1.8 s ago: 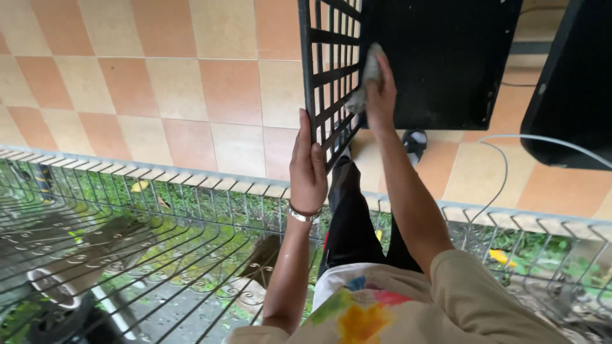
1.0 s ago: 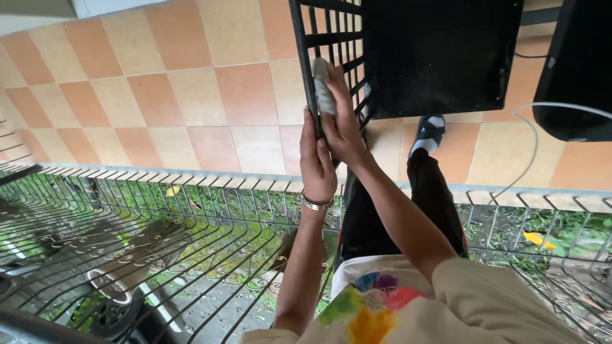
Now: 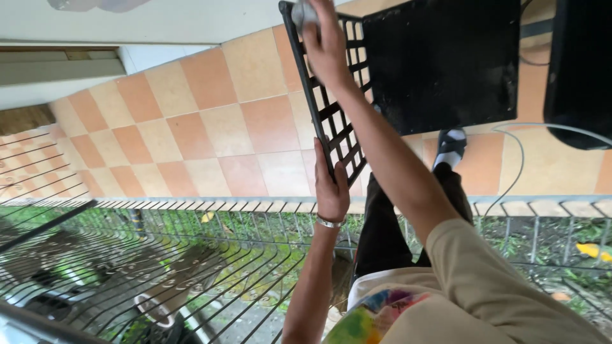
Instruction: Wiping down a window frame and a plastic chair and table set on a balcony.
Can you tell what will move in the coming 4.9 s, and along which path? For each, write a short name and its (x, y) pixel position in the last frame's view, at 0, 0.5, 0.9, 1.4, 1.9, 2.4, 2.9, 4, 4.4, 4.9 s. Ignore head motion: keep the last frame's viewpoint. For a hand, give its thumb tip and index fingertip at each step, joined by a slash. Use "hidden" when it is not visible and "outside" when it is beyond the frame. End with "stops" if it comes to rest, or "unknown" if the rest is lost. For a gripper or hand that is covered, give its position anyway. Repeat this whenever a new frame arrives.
grey cleaning cloth: (303, 14) (324, 21) (309, 5) (324, 29) (353, 13) (356, 25) (330, 41) (322, 101) (352, 74) (310, 138)
black chair with lattice backrest: (382, 76) (377, 71) (371, 62) (368, 58) (376, 55) (367, 52) (375, 68) (399, 83) (406, 76) (393, 92)
right hand: (310, 29)/(302, 6) (323, 47)/(342, 1) (312, 20)/outside (321, 51)/(320, 22) (356, 27)/(359, 5) (358, 30)/(366, 18) (333, 56)/(342, 31) (343, 118)/(347, 93) (354, 95)/(362, 74) (332, 154)/(330, 153)

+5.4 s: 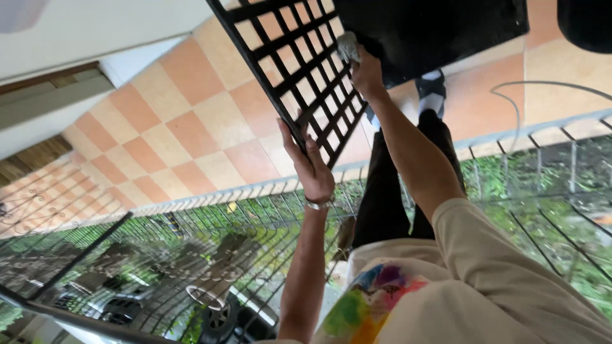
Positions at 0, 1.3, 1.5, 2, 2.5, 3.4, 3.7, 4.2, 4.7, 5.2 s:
grey cleaning cloth: (348, 48) (329, 111) (358, 81) (324, 141) (370, 98) (291, 135) (309, 109) (305, 115) outside outside
black chair with lattice backrest: (352, 40) (350, 57) (345, 59) (361, 64) (368, 66) (335, 43) stops
left hand: (309, 143)/(283, 123) (298, 146)/(280, 124) (298, 150)/(278, 125) (300, 141)/(288, 115) (304, 141)/(289, 116) (292, 139)/(272, 132) (306, 125)/(294, 120) (326, 112)/(280, 123) outside/(227, 16) outside
right hand: (356, 66)/(355, 46) (342, 124)/(335, 101) (366, 94)/(366, 72) (334, 152)/(324, 136) (377, 109)/(370, 102) (345, 106)/(332, 87) (319, 111)/(305, 86) (332, 115)/(316, 108) (418, 115)/(398, 109) (426, 126)/(410, 127)

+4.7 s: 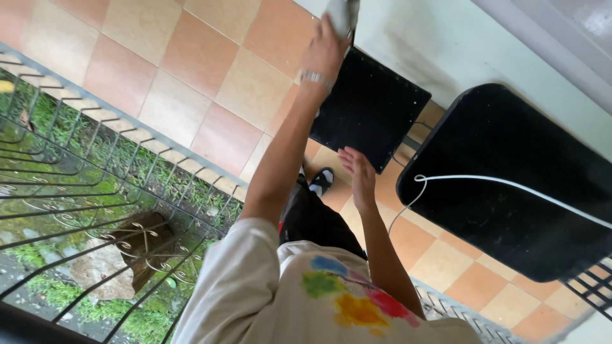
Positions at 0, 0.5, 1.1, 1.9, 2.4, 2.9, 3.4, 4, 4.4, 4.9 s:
grey cleaning cloth: (341, 14) (352, 3) (317, 73) (280, 113) (291, 153) (350, 179) (321, 132) (323, 105) (317, 91) (321, 100)
black chair with lattice backrest: (349, 96) (349, 96) (349, 96) (349, 96) (349, 96) (349, 96) (346, 94) (342, 87) (341, 88) (342, 80)
left hand: (349, 39)/(325, 15) (355, 21)/outside (310, 89)/(308, 52) (279, 119)/(280, 107) (294, 145)/(278, 139) (335, 161)/(349, 153) (349, 83)/(372, 70) (313, 79)/(327, 63) (312, 58)/(319, 59) (324, 49)/(339, 32)
right hand: (356, 159)/(345, 149) (354, 167)/(339, 163) (276, 147)/(281, 121) (306, 185)/(306, 177) (332, 178)/(330, 174) (359, 168)/(358, 169) (335, 127)/(327, 135) (307, 87)/(320, 109) (293, 84)/(314, 103) (305, 81)/(313, 109)

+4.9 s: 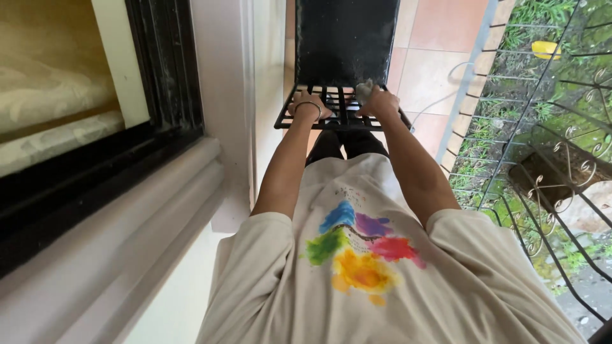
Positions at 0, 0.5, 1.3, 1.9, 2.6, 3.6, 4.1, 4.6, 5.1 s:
grey cleaning cloth: (364, 92) (365, 95) (365, 81) (361, 76) (364, 65) outside outside outside outside
black chair with lattice backrest: (341, 84) (338, 84) (335, 72) (332, 66) (332, 69) (327, 56) stops
left hand: (332, 116)/(312, 108) (324, 116)/(314, 114) (320, 106)/(312, 108) (315, 92)/(306, 93) (317, 95)/(303, 96) outside outside outside outside
right hand: (356, 115)/(373, 94) (358, 106)/(375, 103) (359, 97)/(369, 92) (355, 88)/(367, 83) (359, 77)/(369, 71) outside outside outside outside

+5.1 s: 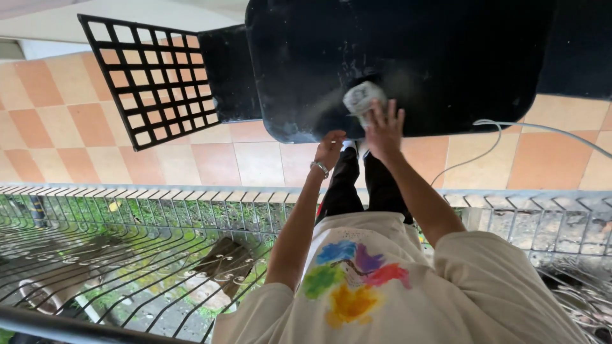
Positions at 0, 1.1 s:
grey cleaning cloth: (364, 100) (298, 16)
left hand: (340, 139)/(344, 132) (309, 133)/(302, 119)
right hand: (366, 124)/(368, 106) (314, 51)/(304, 25)

